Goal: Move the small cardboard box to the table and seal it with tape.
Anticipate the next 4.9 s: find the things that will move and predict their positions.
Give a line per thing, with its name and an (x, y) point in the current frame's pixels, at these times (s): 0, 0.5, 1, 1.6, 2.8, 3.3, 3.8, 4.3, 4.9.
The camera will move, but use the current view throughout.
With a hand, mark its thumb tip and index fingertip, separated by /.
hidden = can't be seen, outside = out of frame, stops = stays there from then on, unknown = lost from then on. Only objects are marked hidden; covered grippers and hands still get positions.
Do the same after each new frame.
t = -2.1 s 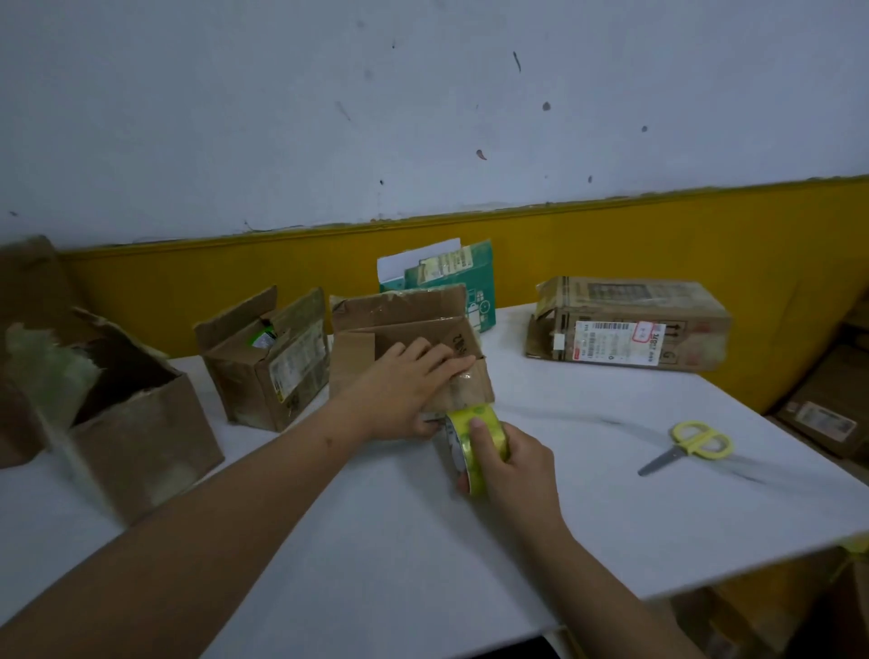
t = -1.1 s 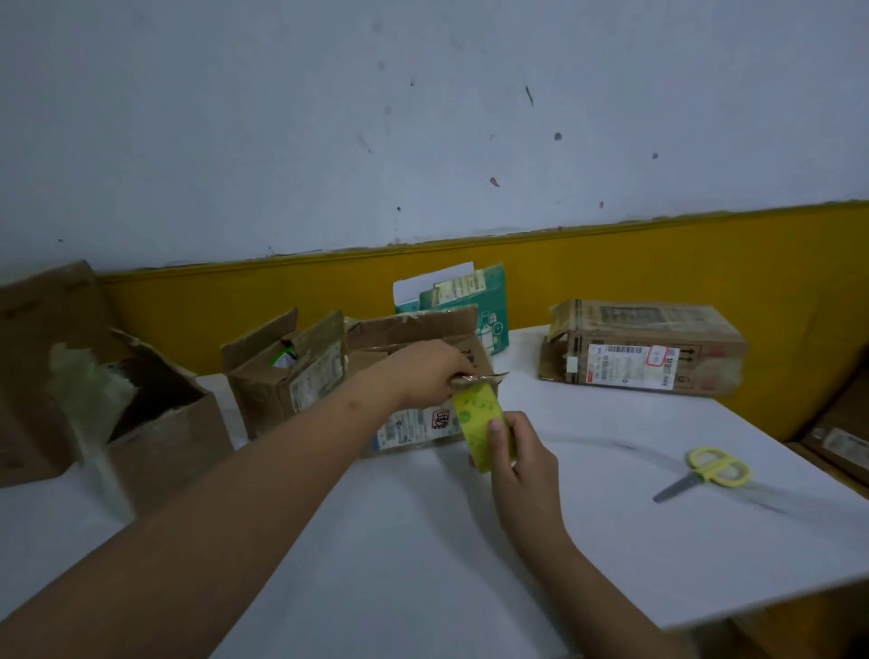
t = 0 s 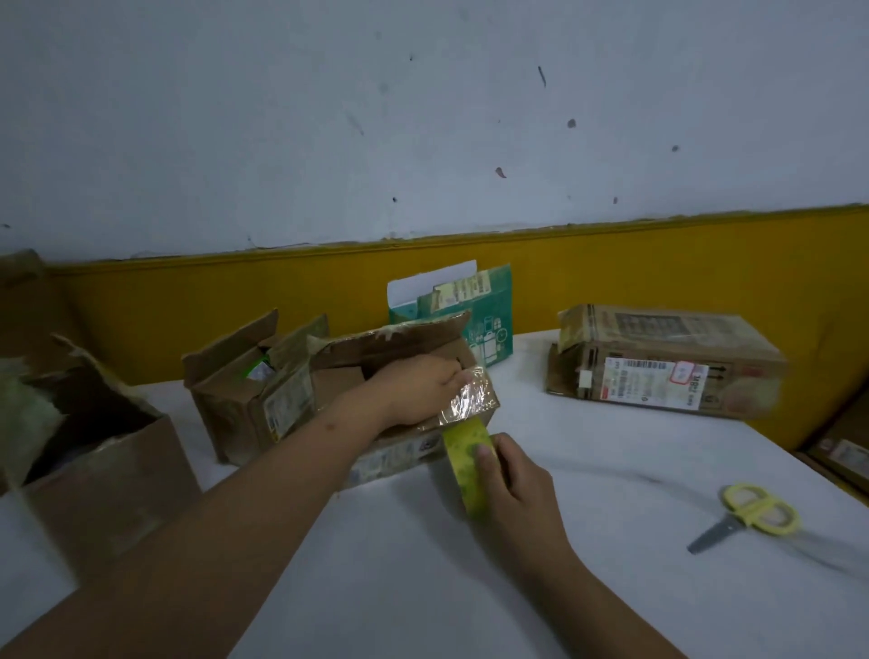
small brown cardboard box with shipping label: (401, 405) (383, 443) (389, 436) (376, 410) stops
yellow-green roll of tape: (471, 466) (429, 553) (429, 553) (410, 563) (393, 494) (397, 499) (398, 497) (401, 495) (408, 494)
yellow-handled scissors: (743, 518) (743, 518) (734, 520) (665, 453) (377, 347) (477, 467) (456, 440) (425, 437) (448, 453)
left hand: (479, 375)/(453, 398) (489, 419)/(423, 420) (473, 415)/(431, 406) (430, 413)/(409, 443) (421, 433)/(433, 446) (428, 437)/(413, 428) (430, 438)/(417, 428) (430, 437)/(420, 433) (433, 439)/(426, 438)
right hand: (478, 443)/(476, 470) (501, 466)/(471, 497) (767, 516)/(721, 497) (668, 455)/(685, 471) (388, 352)/(404, 361) (483, 470)/(503, 485) (463, 433)/(495, 463) (432, 428)/(458, 459) (463, 474)/(477, 457)

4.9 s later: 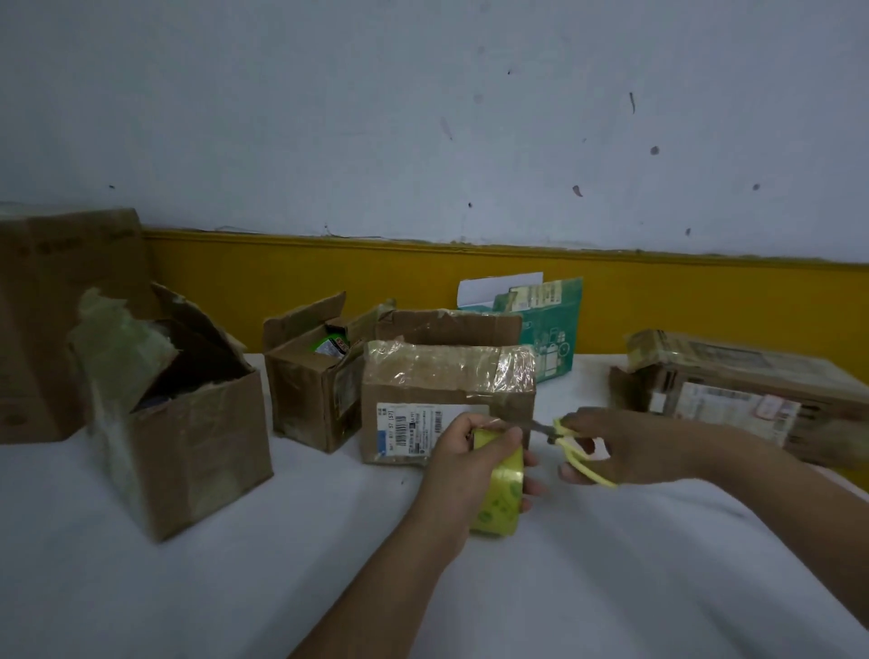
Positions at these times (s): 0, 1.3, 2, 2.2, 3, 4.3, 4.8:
small brown cardboard box with shipping label: (448, 391) (448, 391) (448, 391) (448, 391) (448, 391) (455, 436) (450, 442)
yellow-green roll of tape: (497, 481) (282, 570) outside outside outside stops
yellow-handled scissors: (559, 438) (594, 496) stops
left hand: (521, 431)/(508, 430) (274, 530)/(242, 465) outside outside (166, 600)/(161, 576) (406, 371)/(427, 382) (399, 378)/(422, 365)
right hand: (553, 470)/(559, 459) (247, 477)/(258, 485) outside outside (253, 604)/(264, 553) (544, 357)/(557, 312) (523, 375)/(477, 397)

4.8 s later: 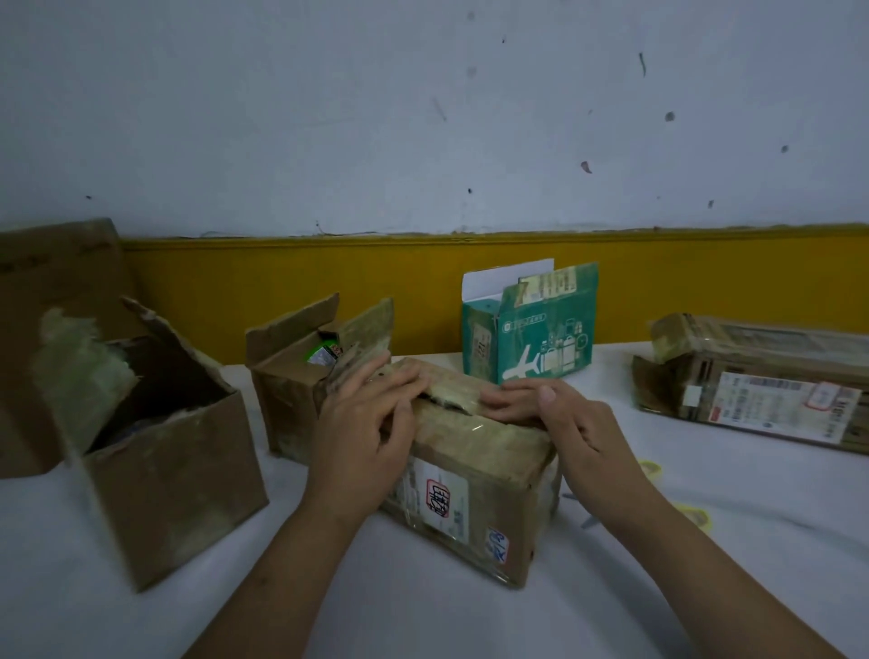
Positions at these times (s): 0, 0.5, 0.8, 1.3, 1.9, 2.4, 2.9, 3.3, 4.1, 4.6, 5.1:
small brown cardboard box with shipping label: (462, 462) (462, 462) (455, 465) (452, 489) (445, 469) (445, 469) (445, 469) (445, 469) (445, 469) (449, 475) (507, 523)
yellow-green roll of tape: outside outside outside outside outside outside outside outside outside (656, 601) (704, 496)
left hand: (400, 389)/(427, 372) (399, 385)/(429, 377) (395, 387)/(416, 382) (389, 396)/(406, 384) outside outside outside outside (449, 556)/(446, 509) (539, 436)/(433, 394) (536, 518)/(496, 420)
right hand: (543, 381)/(491, 407) (527, 389)/(479, 402) (515, 401)/(480, 405) (491, 424)/(475, 456) outside outside outside outside (514, 472)/(457, 436) (639, 397)/(602, 397) (695, 294)/(647, 286)

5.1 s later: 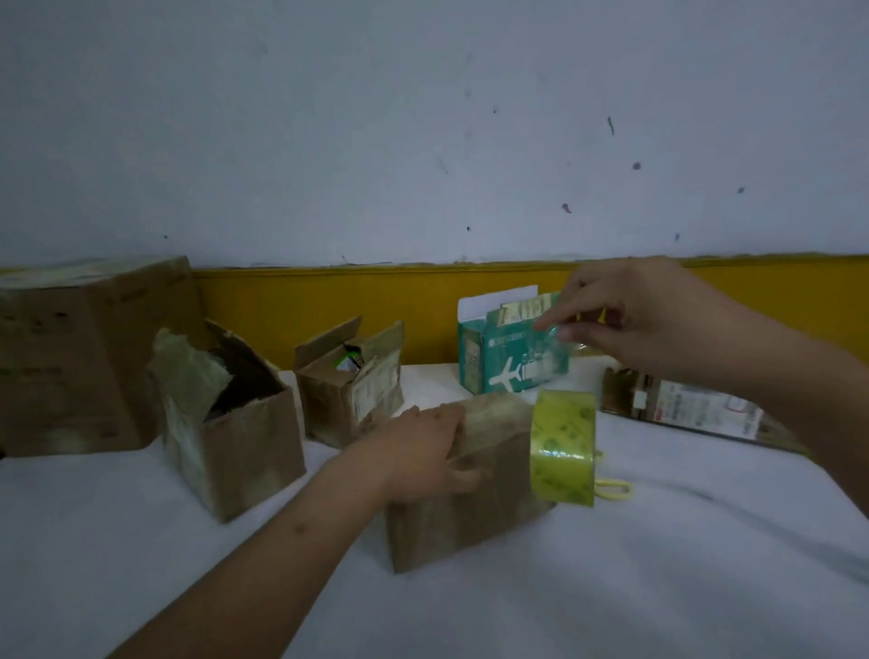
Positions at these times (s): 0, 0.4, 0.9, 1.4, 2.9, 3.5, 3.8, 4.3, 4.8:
small brown cardboard box with shipping label: (468, 478) (470, 484) (473, 480) (461, 469) (461, 469) (444, 466) (441, 466) (424, 462) (446, 426)
yellow-green roll of tape: (563, 447) (524, 399) (461, 402) (454, 407) (422, 408) (318, 448) (296, 509) (329, 527) (566, 460)
left hand: (484, 472)/(466, 411) (507, 478)/(495, 403) (469, 404)/(452, 395) (447, 391)/(456, 353) (413, 383)/(411, 364) (336, 404)/(365, 360) (308, 462)/(329, 401) (350, 485)/(345, 441) (405, 411)/(421, 384)
right hand: (558, 332)/(534, 327) (518, 270)/(504, 282) (536, 364)/(535, 367) (550, 396)/(543, 397) (523, 403)/(534, 389) (466, 369)/(480, 384) (467, 368)/(480, 380) (333, 446)/(386, 391) (450, 449)/(440, 405)

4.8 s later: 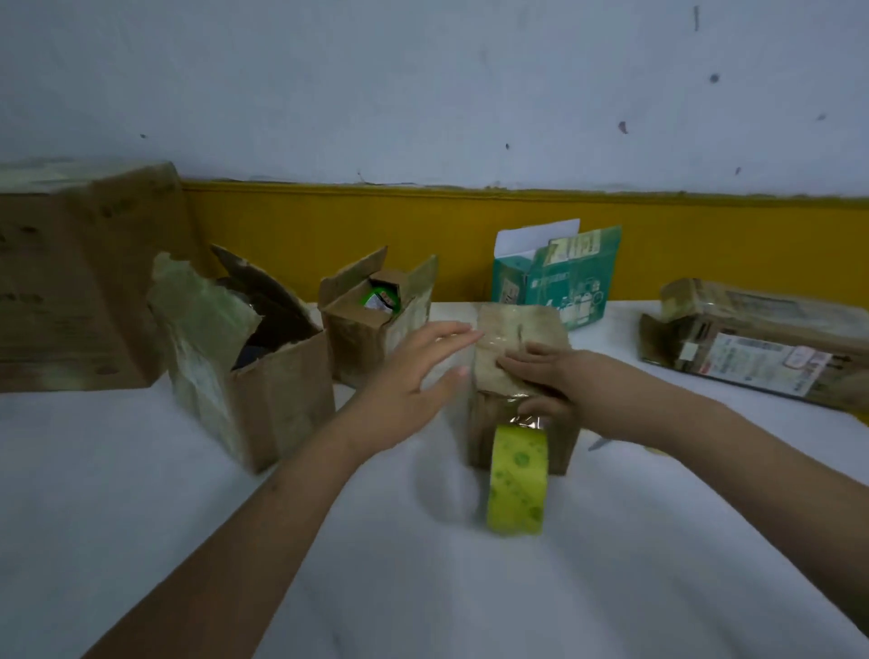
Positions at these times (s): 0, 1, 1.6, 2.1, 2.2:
small brown cardboard box with shipping label: (523, 385) (523, 367) (531, 365) (544, 358) (544, 358)
yellow-green roll of tape: (517, 480) (517, 480) (517, 480) (624, 428) (623, 426)
yellow-handled scissors: (614, 439) (669, 444) (722, 467) (666, 326) (613, 310)
left hand: (467, 364)/(480, 332) (543, 345)/(560, 338) (536, 358)/(561, 337) (614, 407)/(576, 411) (629, 399)/(577, 397)
right hand: (513, 406)/(494, 355) (685, 449)/(675, 445) (718, 478)/(753, 483) (643, 336)/(674, 338) (596, 323)/(617, 308)

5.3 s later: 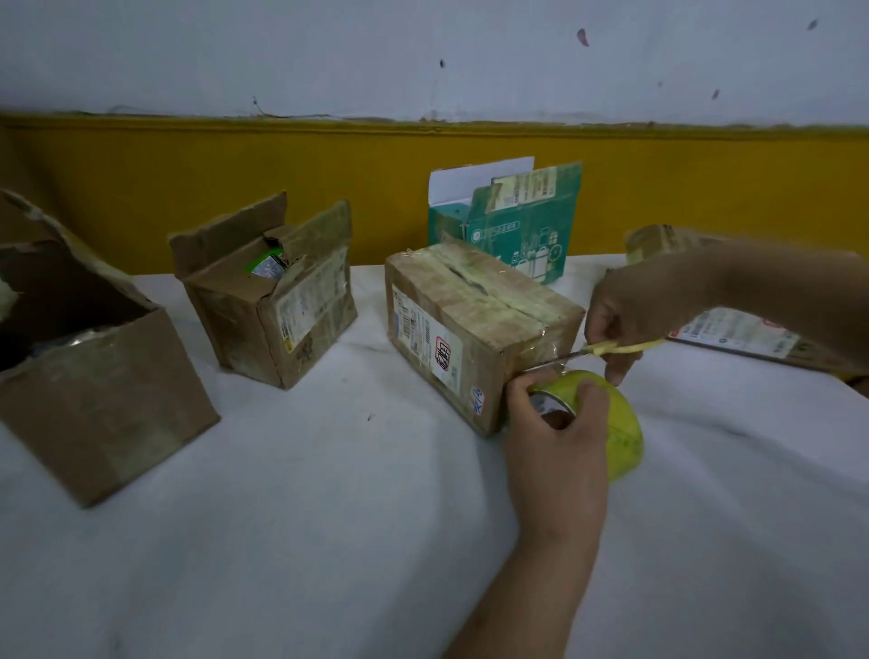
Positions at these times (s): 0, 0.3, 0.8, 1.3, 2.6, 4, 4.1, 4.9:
small brown cardboard box with shipping label: (478, 333) (478, 333) (478, 333) (468, 332) (463, 357) (463, 357) (455, 357) (450, 360)
yellow-green roll of tape: (587, 427) (587, 430) (572, 494) (456, 483) (317, 579) outside outside hidden
yellow-handled scissors: (595, 349) (642, 344) (636, 459) (628, 464) stops
left hand: (588, 381)/(565, 369) (590, 384)/(574, 379) (601, 437)/(580, 412) (476, 443)/(474, 411) (356, 523)/(327, 414) (231, 600)/(254, 506) (309, 529)/(328, 449) (408, 340)/(383, 294)
right hand: (615, 391)/(629, 376) (651, 366)/(664, 370) (658, 470)/(685, 452) (550, 358)/(515, 303) (364, 405)/(369, 423) (324, 456)/(321, 419) (456, 364)/(457, 331) (517, 375)/(513, 320)

